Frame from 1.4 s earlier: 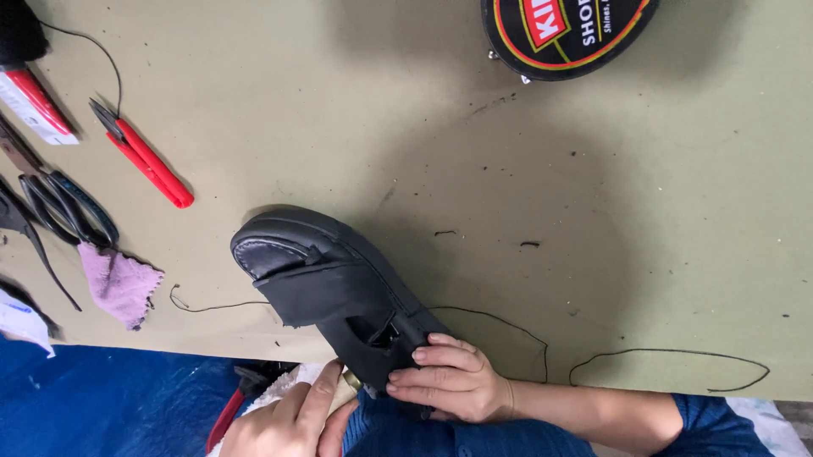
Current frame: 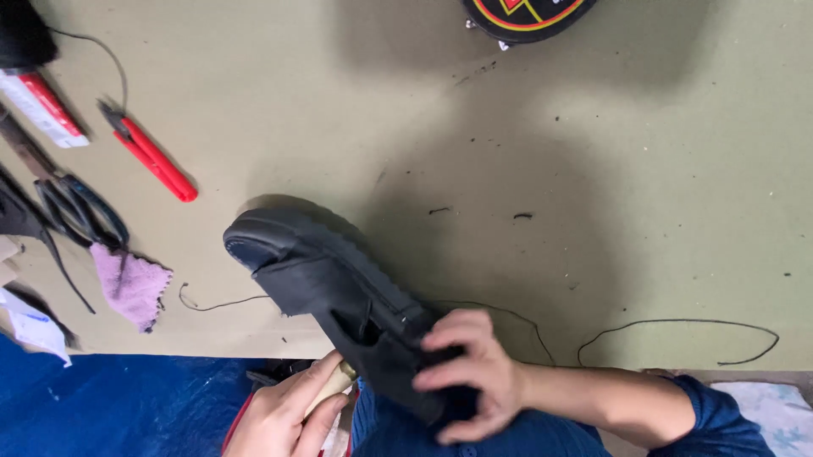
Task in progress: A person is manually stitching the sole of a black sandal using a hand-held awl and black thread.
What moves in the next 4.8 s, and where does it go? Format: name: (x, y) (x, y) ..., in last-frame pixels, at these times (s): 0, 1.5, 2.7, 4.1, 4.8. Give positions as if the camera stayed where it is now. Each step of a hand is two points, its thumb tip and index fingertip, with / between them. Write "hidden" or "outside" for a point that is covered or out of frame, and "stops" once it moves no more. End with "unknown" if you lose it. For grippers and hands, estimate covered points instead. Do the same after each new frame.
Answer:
black sandal: (349, 305) (368, 310) (370, 297) (339, 336) (342, 330)
wooden-handled awl: (334, 382) (354, 402) (387, 359) (337, 389) (352, 385)
length of black stitching thread: (533, 326) (533, 326) (533, 326) (573, 352) (414, 355)
left hand: (339, 399)/(346, 345) (356, 415)/(343, 392) (387, 381)/(378, 342) (335, 394)/(332, 374) (354, 390)/(345, 370)
right hand: (443, 440)/(422, 384) (428, 397)/(452, 347) (447, 371)/(452, 328) (654, 410)/(648, 408) (395, 398)/(385, 380)

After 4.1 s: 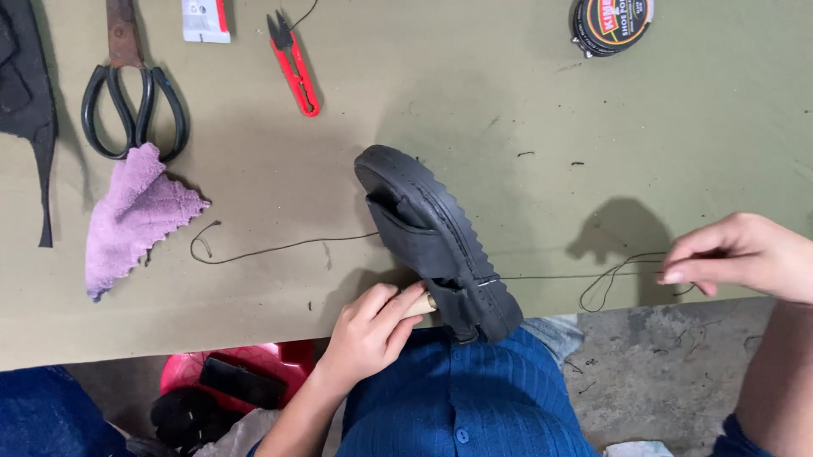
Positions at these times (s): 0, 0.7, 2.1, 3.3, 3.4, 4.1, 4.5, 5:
black sandal: (434, 244) (442, 235) stops
wooden-handled awl: (420, 303) (440, 294) stops
length of black stitching thread: (597, 274) (516, 238) (547, 227) (597, 250) (604, 251) (599, 232) (533, 229) (519, 242)
left hand: (415, 312)/(418, 287) (439, 303)/(437, 276) (441, 303)/(440, 278) stops
right hand: (670, 278)/(661, 288) (537, 240)/(523, 232) (565, 218)/(555, 202) (650, 249)/(665, 266) (701, 250)/(716, 269) (723, 211)/(733, 220) (556, 231)/(570, 228) (528, 243)/(526, 223)

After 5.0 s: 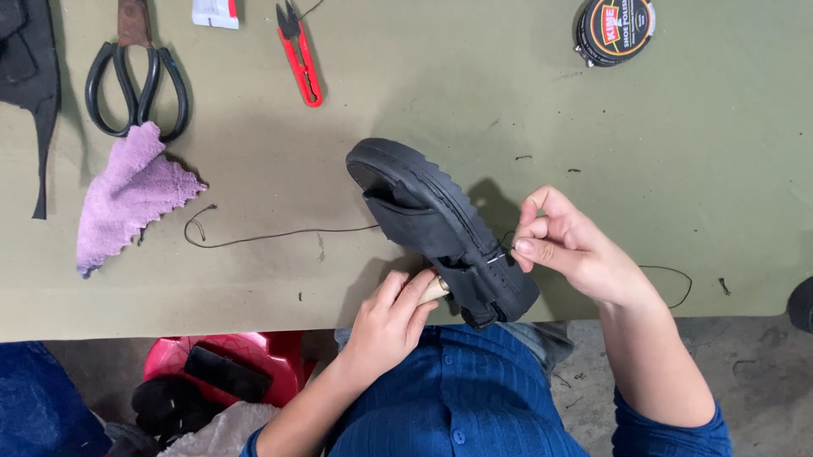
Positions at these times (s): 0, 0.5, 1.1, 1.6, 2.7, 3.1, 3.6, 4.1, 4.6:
black sandal: (440, 232) (442, 237) (441, 235) (442, 236) (441, 232) (441, 232) (441, 231) (446, 206) (438, 219)
wooden-handled awl: (434, 289) (434, 293) (434, 291) (434, 292) (435, 288) (435, 287) (435, 287) (449, 261) (442, 274)
length of black stitching thread: (511, 246) (586, 195) (619, 246) (596, 193) (511, 243) (510, 241) (513, 259) (629, 242) (629, 242)
left hand: (433, 301)/(433, 274) (432, 304)/(432, 279) (431, 304)/(429, 277) (431, 304)/(430, 278) (432, 301)/(432, 274) (432, 298)/(432, 273) (433, 300)/(432, 274) (450, 277)/(446, 247) (445, 287)/(439, 265)
right hand: (518, 245)/(517, 225) (653, 166)/(659, 129) (719, 237)/(710, 257) (705, 127)/(694, 132) (512, 259)/(509, 234) (515, 257)/(516, 228) (515, 270)/(513, 244) (525, 250)/(529, 217) (479, 254)/(508, 232)

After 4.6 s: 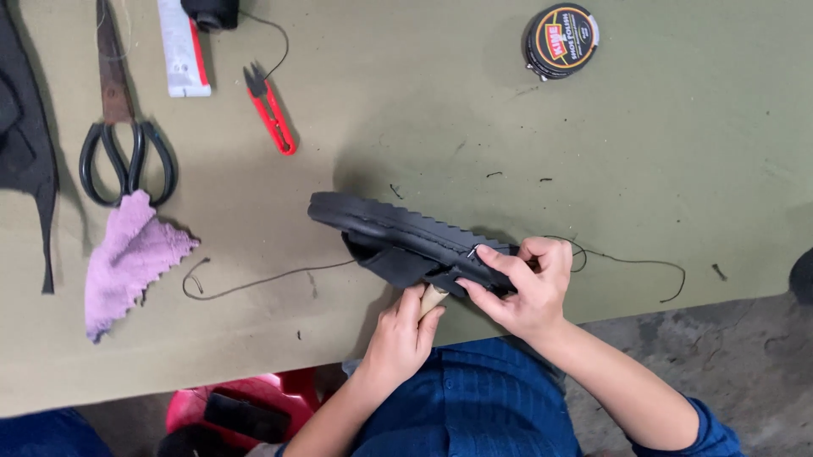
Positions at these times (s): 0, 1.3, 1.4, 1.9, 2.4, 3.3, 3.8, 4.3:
black sandal: (417, 248) (408, 231) (410, 231) (409, 229) (409, 229) (402, 226) (399, 228) (400, 210)
wooden-handled awl: (432, 298) (420, 296) (420, 295) (421, 295) (425, 299) (417, 302) (409, 305) (404, 313)
length of black stitching thread: (587, 251) (587, 251) (587, 251) (587, 251) (587, 251) (587, 251) (587, 251) (568, 246)
left hand: (435, 311)/(428, 289) (427, 309)/(410, 289) (428, 309)/(409, 289) (427, 312)/(412, 290) (424, 318)/(437, 321) (418, 321)/(430, 325) (412, 326)/(409, 313) (408, 336)/(409, 328)
right hand: (461, 276)/(485, 252) (455, 258)/(478, 238) (456, 256)/(478, 238) (456, 252)/(476, 234) (456, 253)/(473, 233) (444, 250)/(466, 226) (439, 253)/(461, 229) (453, 225)/(466, 202)

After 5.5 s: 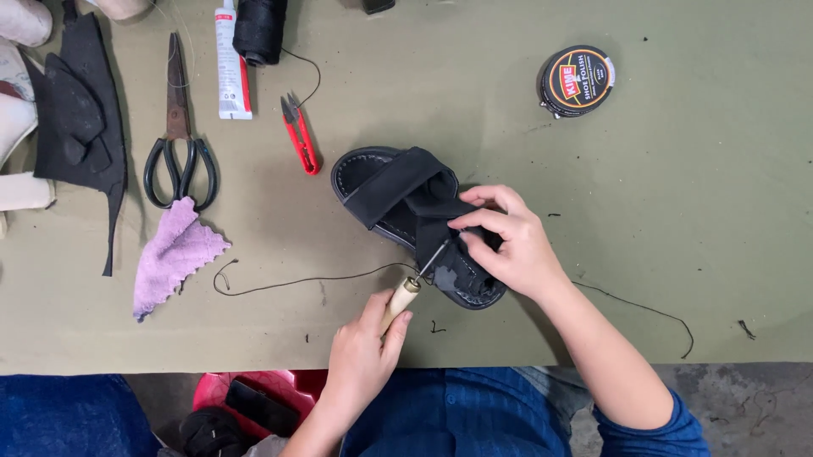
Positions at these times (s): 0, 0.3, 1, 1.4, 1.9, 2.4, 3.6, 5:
black sandal: (419, 225) (416, 225) (415, 224) (414, 223) (415, 222) (417, 224) (395, 274) (361, 304)
wooden-handled awl: (405, 293) (399, 296) (367, 290) (372, 299) (381, 291) (118, 425) (316, 227) (303, 249)
length of black stitching thread: (404, 264) (398, 264) (390, 262) (394, 261) (398, 261) (324, 300) (532, 280) hidden
left hand: (404, 317)/(393, 297) (397, 318)/(390, 297) (361, 308)/(357, 284) (366, 316)/(365, 290) (376, 306)/(377, 284) (183, 414)/(175, 403) (335, 204)/(349, 185) (312, 237)/(338, 221)
right hand: (467, 231)/(453, 228) (451, 239)/(450, 231) (453, 235)/(452, 230) (453, 235)/(453, 230) (453, 235)/(453, 230) (471, 221)/(459, 221) (465, 287)/(453, 291) unknown

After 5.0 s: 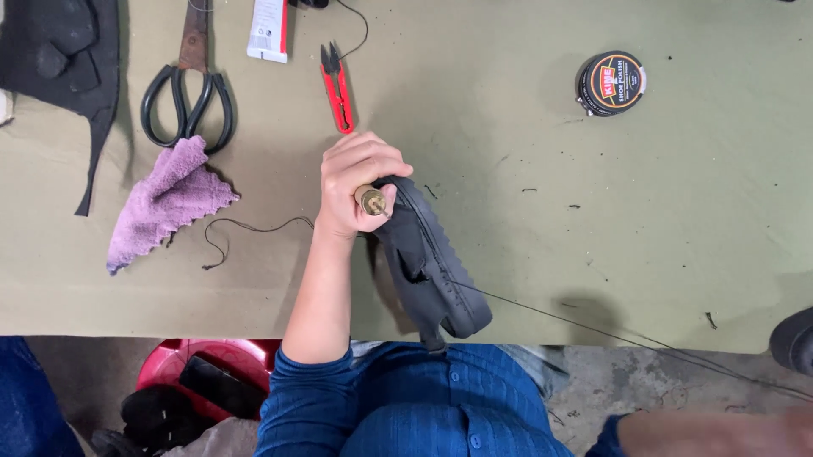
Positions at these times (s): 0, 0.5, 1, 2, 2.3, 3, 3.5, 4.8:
black sandal: (428, 263) (429, 260) (431, 259) (428, 230) (415, 235) (435, 225) (425, 238) (446, 220)
wooden-handled awl: (371, 201) (365, 204) (370, 203) (331, 239) (325, 286) (387, 285) (348, 223) (368, 219)
length of black stitching thread: hidden hidden (606, 296) (603, 232) stops
left hand: (392, 188)/(405, 178) (392, 190)/(405, 177) (396, 182)/(407, 175) (370, 221)/(367, 188) (348, 274)/(343, 258) (403, 290)/(389, 291) (380, 248)/(373, 243) (409, 239)/(396, 246)

